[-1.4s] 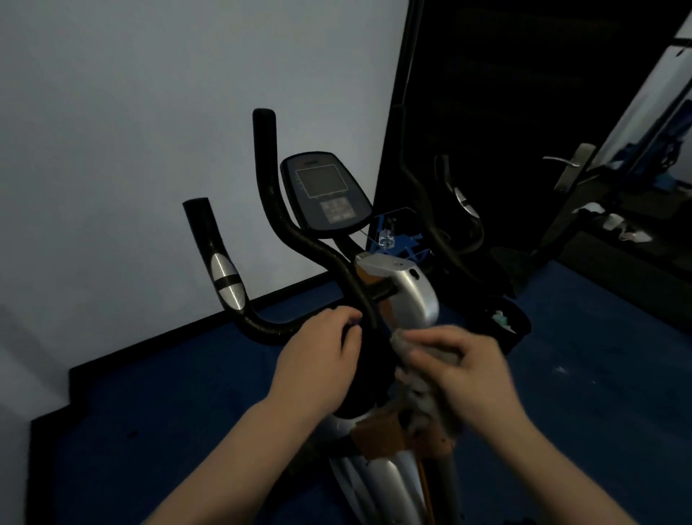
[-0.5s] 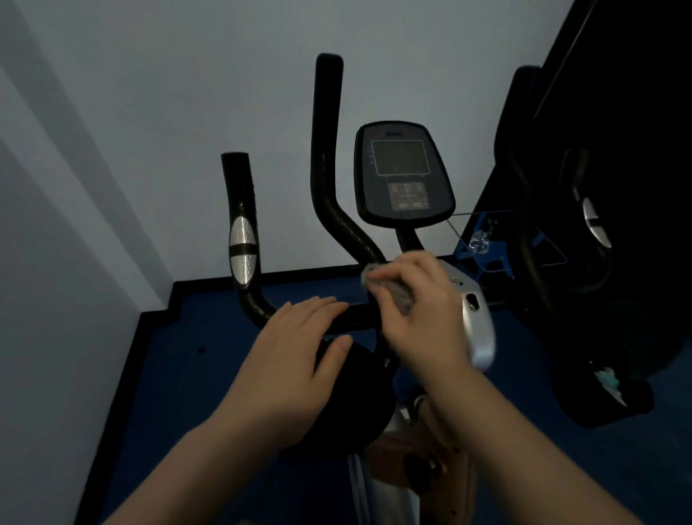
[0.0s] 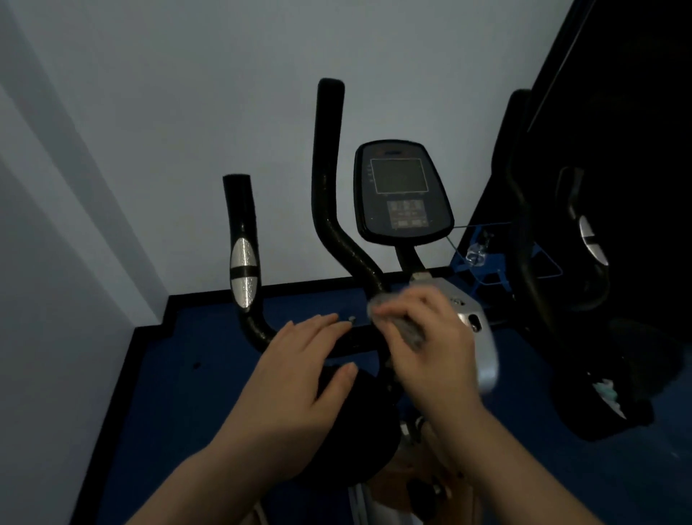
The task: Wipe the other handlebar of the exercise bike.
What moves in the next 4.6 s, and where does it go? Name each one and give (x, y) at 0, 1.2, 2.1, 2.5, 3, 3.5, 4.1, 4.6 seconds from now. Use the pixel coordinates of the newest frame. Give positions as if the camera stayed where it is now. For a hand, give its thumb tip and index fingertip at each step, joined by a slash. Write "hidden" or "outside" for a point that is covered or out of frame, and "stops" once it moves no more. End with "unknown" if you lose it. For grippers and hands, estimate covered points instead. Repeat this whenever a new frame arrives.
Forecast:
gray cleaning rag: (400, 319) (321, 183) (329, 223) (333, 86) (339, 128) (345, 214) (319, 216) (389, 354)
left hand: (360, 368)/(363, 312) (272, 206)/(267, 174) (277, 206)/(270, 179) (274, 206)/(270, 179) (274, 208)/(271, 181) (275, 211)/(271, 187) (271, 194)/(271, 167) (337, 318)/(348, 281)
right hand: (380, 322)/(374, 315) (308, 182)/(302, 176) (307, 212)/(302, 208) (315, 77)/(310, 58) (346, 93)/(344, 95) (337, 184)/(337, 185) (290, 219)/(284, 214) (368, 351)/(358, 344)

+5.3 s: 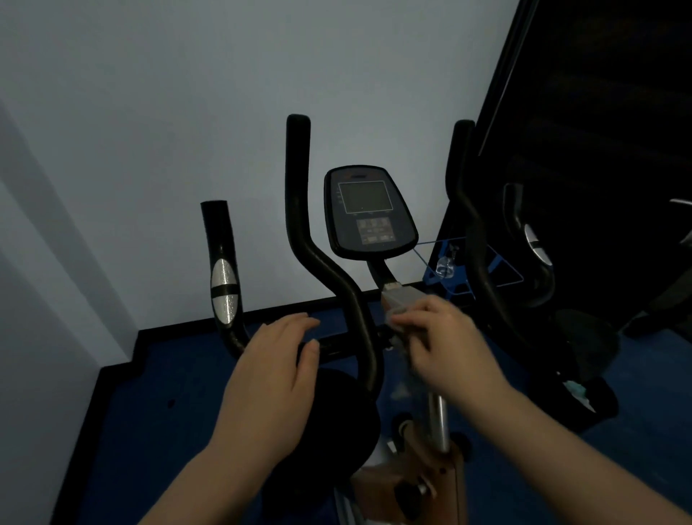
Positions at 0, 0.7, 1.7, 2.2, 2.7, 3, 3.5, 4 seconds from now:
gray cleaning rag: (401, 336) (332, 341) (240, 335) (225, 247) (203, 189) (240, 230) (265, 320) (221, 284)
left hand: (318, 339)/(326, 312) (303, 374)/(284, 317) (201, 329)/(200, 288) (199, 299)/(205, 260) (201, 293)/(204, 252) (200, 294)/(200, 253) (199, 299)/(207, 261) (195, 301)/(208, 268)
right hand: (406, 328)/(386, 311) (337, 359)/(327, 355) (225, 357)/(224, 336) (212, 257)/(213, 243) (192, 194)/(192, 182) (225, 199)/(229, 189) (248, 297)/(241, 286) (206, 290)/(203, 282)

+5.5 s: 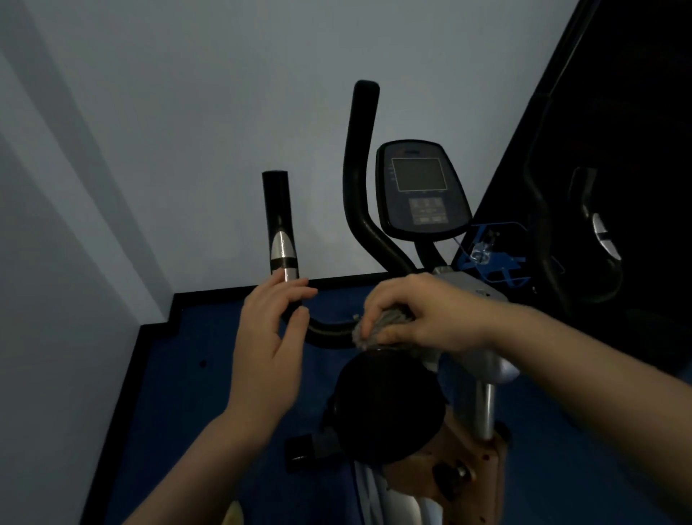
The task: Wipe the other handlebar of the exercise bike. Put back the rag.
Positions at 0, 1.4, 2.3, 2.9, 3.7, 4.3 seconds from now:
gray cleaning rag: (383, 327) outside hidden hidden hidden outside
left hand: (303, 308)/(319, 288) outside unknown
right hand: (368, 341)/(356, 334) outside unknown

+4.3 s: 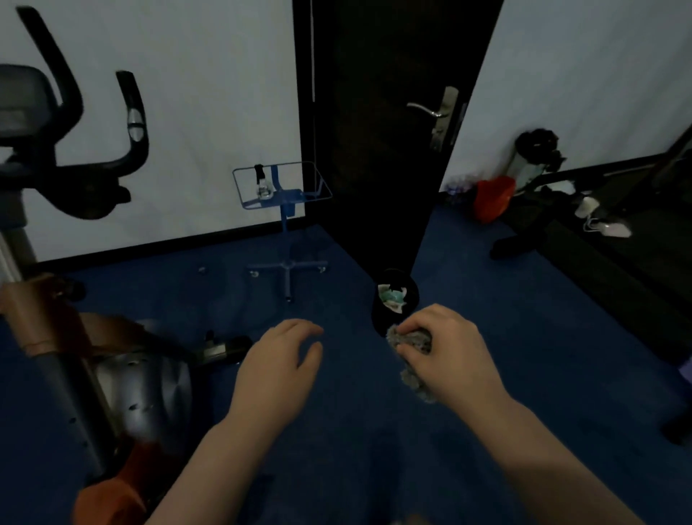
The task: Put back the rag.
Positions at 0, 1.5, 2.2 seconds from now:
gray cleaning rag: (411, 349) (297, 151) (284, 183)
left hand: (318, 341)/(325, 326) (258, 150)/(260, 149) (262, 165)/(262, 166)
right hand: (401, 346)/(397, 337) (297, 151)/(294, 147) (289, 185)/(286, 185)

